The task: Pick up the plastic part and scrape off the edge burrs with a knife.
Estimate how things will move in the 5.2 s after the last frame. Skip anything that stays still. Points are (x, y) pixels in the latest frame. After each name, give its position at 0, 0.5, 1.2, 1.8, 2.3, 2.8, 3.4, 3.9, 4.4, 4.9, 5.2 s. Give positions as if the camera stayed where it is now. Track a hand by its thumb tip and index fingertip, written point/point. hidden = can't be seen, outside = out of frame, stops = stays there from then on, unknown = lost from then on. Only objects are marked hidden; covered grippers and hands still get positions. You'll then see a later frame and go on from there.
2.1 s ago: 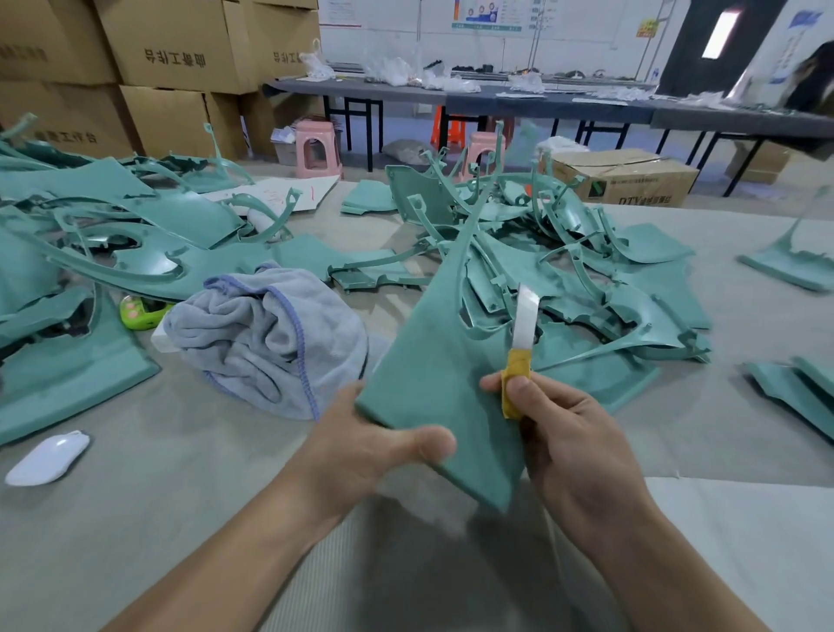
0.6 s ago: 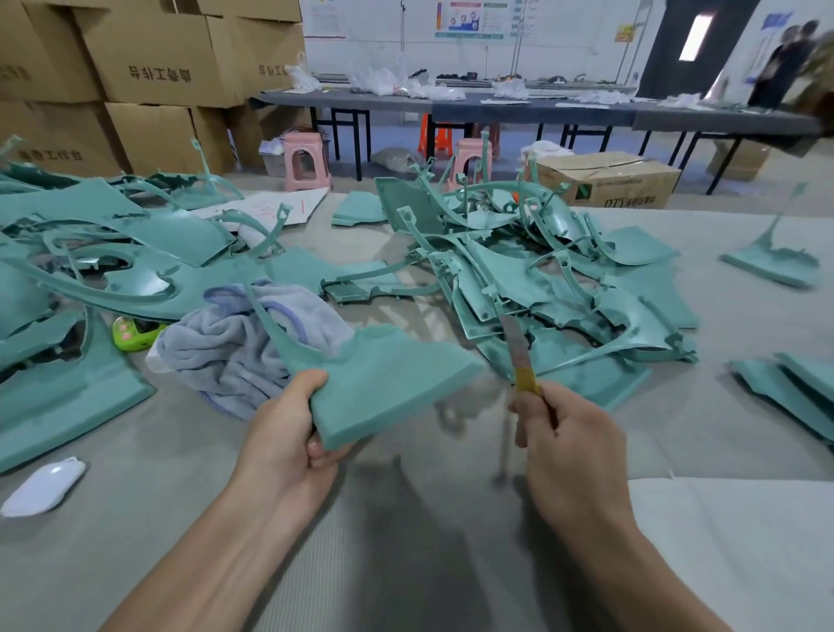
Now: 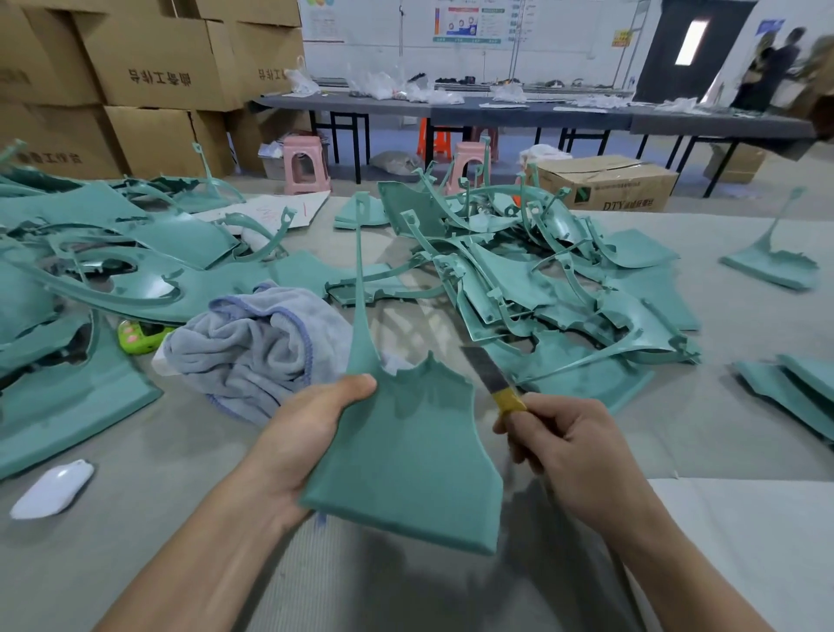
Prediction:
green plastic part with long curved arm: (410, 443) (426, 432) (424, 430) (424, 430) (425, 433) (423, 435) (424, 427) (455, 388) (406, 373) (416, 392) (417, 386)
yellow-handled knife: (500, 388) (522, 376) (502, 388) (485, 385) (479, 384) (471, 389) (488, 383) (532, 365) (472, 399) (482, 378) (522, 358)
left hand: (376, 388)/(401, 398) (394, 377)/(382, 428) (388, 379)/(367, 429) (393, 378)/(374, 426) (388, 382)/(376, 428) (389, 383)/(364, 434) (393, 377)/(368, 432) (402, 372)/(436, 370) (383, 397)/(406, 371) (393, 409)/(422, 377) (385, 402)/(416, 376)
right hand: (503, 411)/(502, 434) (524, 409)/(513, 435) (504, 419)/(506, 450) (488, 416)/(505, 443) (485, 399)/(522, 448) (478, 407)/(510, 458) (495, 400)/(521, 446) (509, 391)/(491, 407) (478, 417)/(491, 449) (486, 396)/(498, 433) (518, 382)/(510, 416)

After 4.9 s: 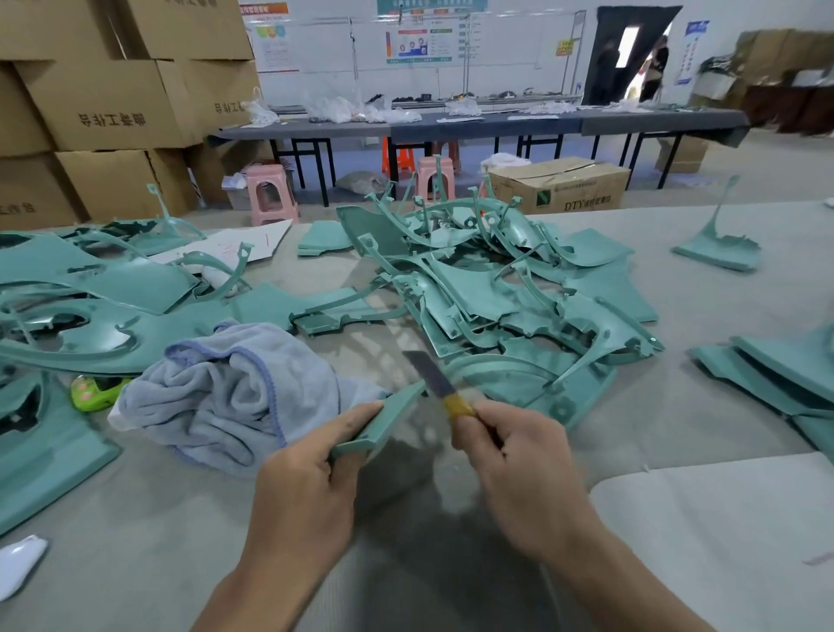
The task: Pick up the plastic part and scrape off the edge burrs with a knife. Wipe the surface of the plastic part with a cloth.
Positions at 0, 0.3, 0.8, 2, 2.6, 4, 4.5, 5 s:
green plastic part with long curved arm: (384, 420) (384, 414) (235, 357) (246, 370) hidden (332, 387) (243, 421) (313, 415)
yellow-handled knife: (450, 397) (487, 373) (462, 442) (456, 448) stops
grey-blue cloth: (235, 395) (235, 395) (327, 430) (265, 372) (254, 372) (420, 443) (391, 417) (286, 450)
left hand: (364, 440)/(388, 404) (354, 434)/(381, 405) (232, 388)/(211, 363) (276, 421)/(284, 403) (250, 428)/(255, 472) (277, 440)/(222, 377) (234, 424)/(219, 404) (204, 411)/(287, 397)
right hand: (454, 415)/(470, 451) (484, 398)/(480, 433) (469, 444)/(490, 471) (214, 397)/(224, 310) (204, 370)/(214, 336) (395, 394)/(408, 396) (389, 392)/(409, 359) (240, 430)/(234, 351)

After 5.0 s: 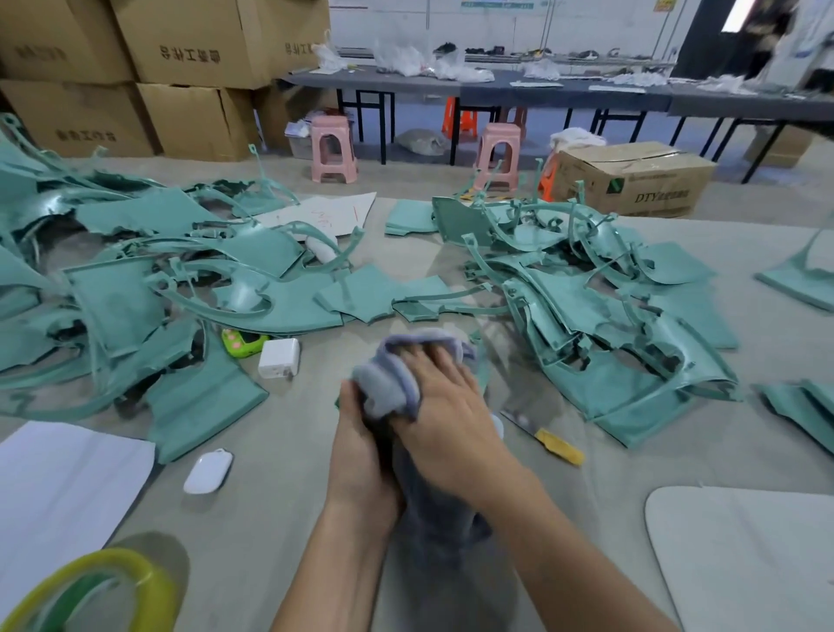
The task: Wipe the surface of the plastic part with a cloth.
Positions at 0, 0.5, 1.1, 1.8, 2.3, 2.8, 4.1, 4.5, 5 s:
green plastic part with long curved arm: (437, 397) (390, 428) (383, 437) hidden hidden (360, 419) (394, 427) (399, 424) (325, 438)
grey-blue cloth: (424, 424) (453, 421) (465, 411) (395, 435) (399, 447) (405, 422) (462, 424) (465, 436) (485, 440)
left hand: (358, 382)/(415, 380) (348, 412)/(380, 410) (339, 413)/(354, 415) (341, 444)/(356, 439) (322, 436)/(321, 447) (369, 428)/(376, 426) (363, 419)/(382, 402) (376, 401)/(366, 392) (279, 382)/(267, 370)
right hand: (387, 401)/(382, 339) (448, 404)/(468, 364) (467, 362)/(481, 353) (361, 438)/(336, 410) (331, 426)/(320, 433) (396, 367)/(390, 359) (399, 436)/(388, 418) (428, 474)/(420, 470) (453, 459)/(464, 411)

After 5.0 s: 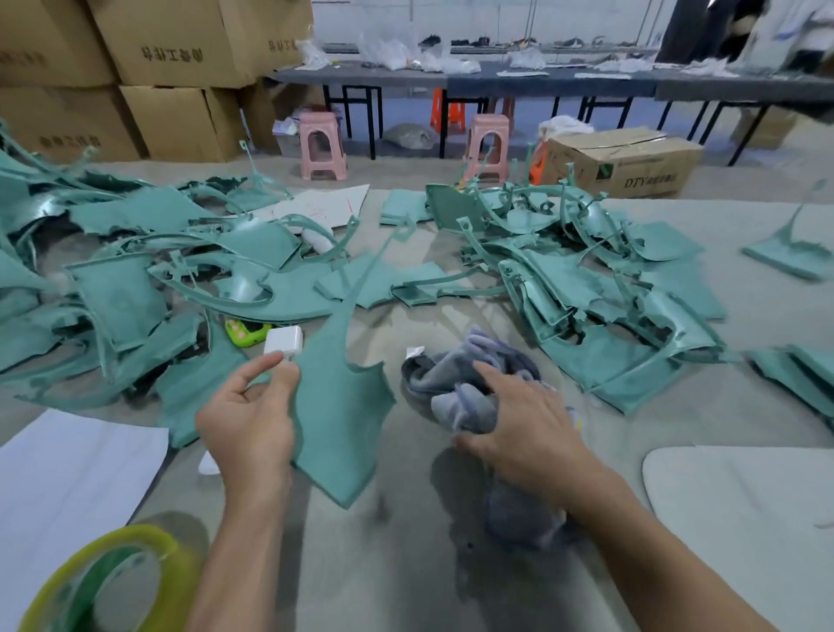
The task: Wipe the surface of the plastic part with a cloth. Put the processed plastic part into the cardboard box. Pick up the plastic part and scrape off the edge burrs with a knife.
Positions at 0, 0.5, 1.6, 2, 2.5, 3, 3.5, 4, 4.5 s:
green plastic part with long curved arm: (336, 410) (451, 407) outside outside hidden hidden hidden hidden hidden
left hand: (288, 362)/(276, 351) (411, 386)/(418, 353) outside outside outside outside (678, 358)/(653, 407) (444, 347)/(413, 309) (442, 347)/(425, 320)
right hand: (459, 429)/(467, 385) (494, 392)/(481, 395) outside outside outside outside (634, 465)/(631, 450) (526, 324)/(540, 280) (538, 314)/(535, 296)

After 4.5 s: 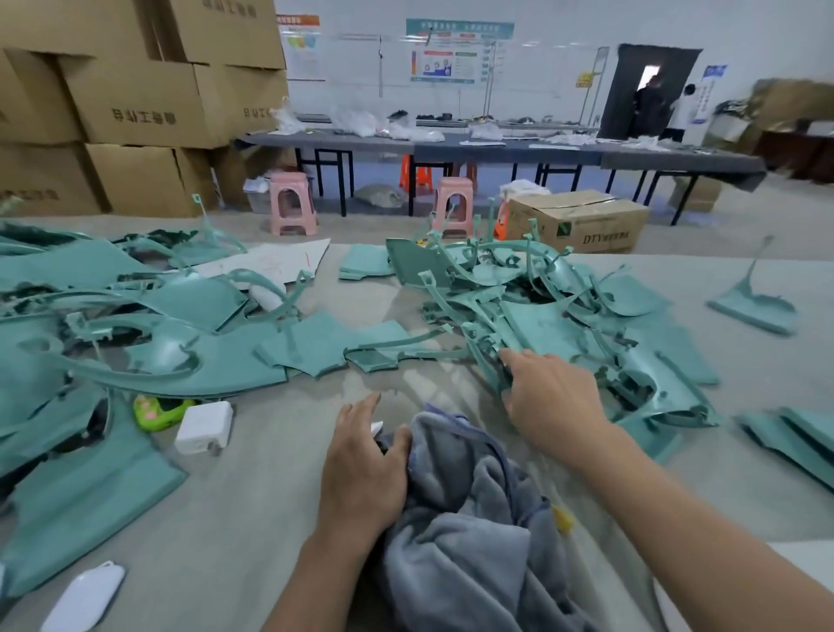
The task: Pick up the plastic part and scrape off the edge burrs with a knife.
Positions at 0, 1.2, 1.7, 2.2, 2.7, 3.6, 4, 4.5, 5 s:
yellow-handled knife: (560, 519) hidden hidden hidden (532, 505) (532, 502) (525, 431) (546, 402) (482, 473)
grey-blue cloth: (476, 528) (476, 528) (476, 528) (394, 394) (404, 425) stops
green plastic part with long curved arm: hidden (335, 338) (308, 434) (320, 455) (462, 554) (428, 470) (426, 448) (436, 446) (433, 445)
left hand: (401, 424)/(381, 391) (325, 381)/(315, 365) (332, 399)/(328, 410) (349, 403)/(341, 429) (456, 498)/(469, 501) (401, 436)/(412, 448) (402, 431)/(413, 437) (415, 432)/(430, 452) (420, 434)/(433, 451)
right hand: (511, 381)/(506, 359) (486, 383)/(464, 372) (429, 616)/(420, 448) (414, 327)/(395, 324) (532, 448)/(564, 487) (556, 511)/(571, 519) (525, 454)/(517, 455) (549, 426)/(543, 442) (506, 496)/(502, 511)

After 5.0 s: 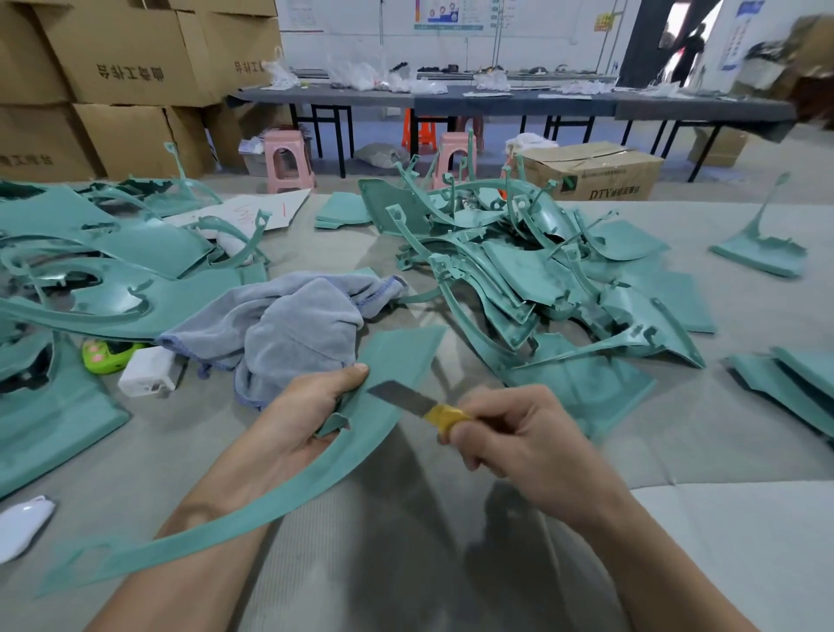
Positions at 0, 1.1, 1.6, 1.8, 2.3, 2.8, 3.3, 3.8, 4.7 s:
yellow-handled knife: (434, 412) (420, 427) (451, 405) (469, 457) (502, 345) (560, 370) (528, 376) (508, 355) (453, 403)
green plastic part with long curved arm: (384, 384) (340, 337) (358, 318) (378, 367) (395, 368) (387, 358) (380, 362) (355, 347) (366, 427)
left hand: (372, 373)/(383, 390) (290, 341)/(300, 333) (318, 359)/(289, 324) (343, 380)/(340, 343) (376, 381)/(406, 357) (360, 383)/(386, 357) (351, 378)/(380, 350) (331, 379)/(323, 362) (354, 406)/(356, 391)
right hand: (448, 431)/(443, 446) (416, 456)/(414, 471) (455, 427)/(450, 443) (471, 466)/(467, 469) (500, 379)/(488, 392) (564, 377)/(566, 417) (530, 387)/(539, 429) (513, 368)/(524, 413) (461, 413)/(481, 443)

